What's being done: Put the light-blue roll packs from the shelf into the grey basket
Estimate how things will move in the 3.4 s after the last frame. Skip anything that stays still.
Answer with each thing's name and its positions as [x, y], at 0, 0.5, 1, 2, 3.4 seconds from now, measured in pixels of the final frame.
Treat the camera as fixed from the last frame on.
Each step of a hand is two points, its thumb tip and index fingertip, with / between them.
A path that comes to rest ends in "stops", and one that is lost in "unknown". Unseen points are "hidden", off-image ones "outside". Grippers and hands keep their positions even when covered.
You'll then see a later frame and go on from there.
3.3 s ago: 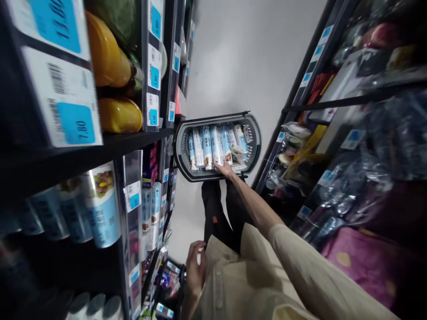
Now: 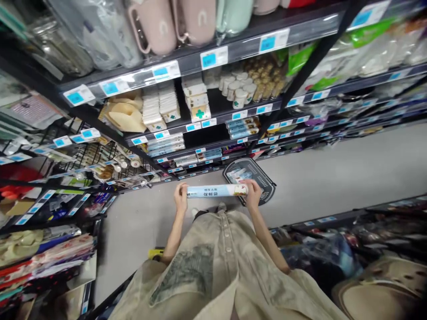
light-blue roll pack: [217, 190] [233, 191] [229, 191] [226, 196] [216, 210]
left hand: [186, 186]/[187, 184] [203, 180]/[199, 177] [197, 183]/[193, 182] [192, 187]/[198, 191] [188, 202]/[194, 207]
right hand: [247, 183]/[244, 182] [265, 186]/[269, 187] [258, 183]/[262, 185] [259, 190]/[253, 191] [235, 213]/[238, 211]

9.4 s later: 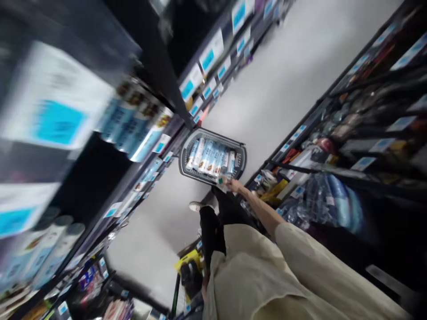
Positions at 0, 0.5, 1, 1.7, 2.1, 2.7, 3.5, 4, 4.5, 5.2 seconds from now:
toothpick packet with green clover: [223, 181] [190, 256] outside outside outside outside outside outside outside [169, 294]
right hand: [226, 185]/[228, 187] [196, 260]/[197, 257] outside outside unknown

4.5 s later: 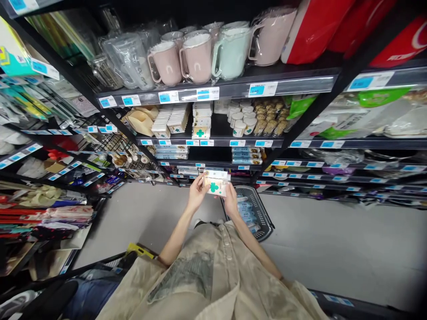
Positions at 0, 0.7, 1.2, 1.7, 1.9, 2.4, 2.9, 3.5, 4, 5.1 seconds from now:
toothpick packet with green clover: [209, 182] [202, 182] [195, 162] [202, 130] [202, 130] [203, 132] [205, 133] [204, 127] hidden hidden
toothpick packet with green clover: [217, 185] [241, 180] [221, 191] [234, 180] [228, 175] [233, 173] [234, 177] [229, 165] [206, 128] [204, 128]
left hand: [210, 185]/[204, 173] [201, 182]/[195, 177] [195, 165]/[192, 160] [201, 131]/[201, 125] [202, 133]/[200, 126] [202, 136]/[194, 124] [204, 137]/[198, 128] [201, 131]/[197, 124] [198, 131]/[196, 120] [202, 127]/[199, 118]
right hand: [227, 183]/[223, 181] [241, 179]/[243, 179] [221, 191]/[223, 190] [232, 179]/[235, 181] [227, 173]/[230, 176] [231, 172]/[235, 175] [233, 175]/[237, 178] [228, 165]/[231, 166] [206, 128]/[211, 131] [202, 127]/[207, 122]

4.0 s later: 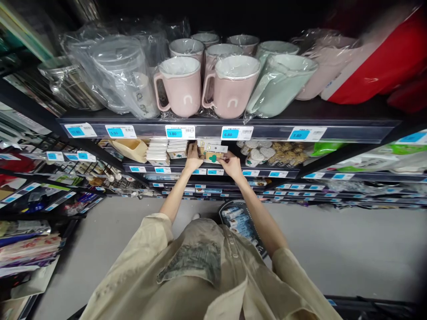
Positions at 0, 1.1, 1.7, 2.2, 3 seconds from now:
right hand: [216, 156]/[220, 158] [209, 152]/[213, 144] [209, 153]/[215, 141] [211, 153]/[213, 144] [212, 152]/[212, 150]

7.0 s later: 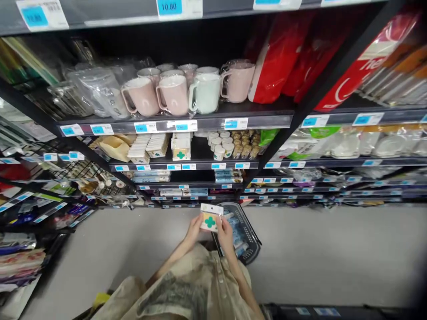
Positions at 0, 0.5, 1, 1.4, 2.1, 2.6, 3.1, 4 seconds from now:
toothpick packet with green clover: [211, 219] [218, 219] [209, 221] [211, 222] [216, 220] [221, 221] [213, 216] [210, 213]
left hand: [204, 214]/[210, 218] [212, 212]/[212, 217] [202, 210]/[201, 217] [206, 211]/[204, 217] [207, 216]/[206, 212] [209, 222]/[210, 217] [212, 224]/[210, 217] [197, 214]/[196, 228]
right hand: [217, 218]/[213, 219] [225, 216]/[226, 211] [221, 214]/[219, 223] [223, 215]/[220, 223] [228, 215]/[223, 218] [234, 219]/[228, 221] [222, 222]/[215, 226] [219, 223]/[216, 237]

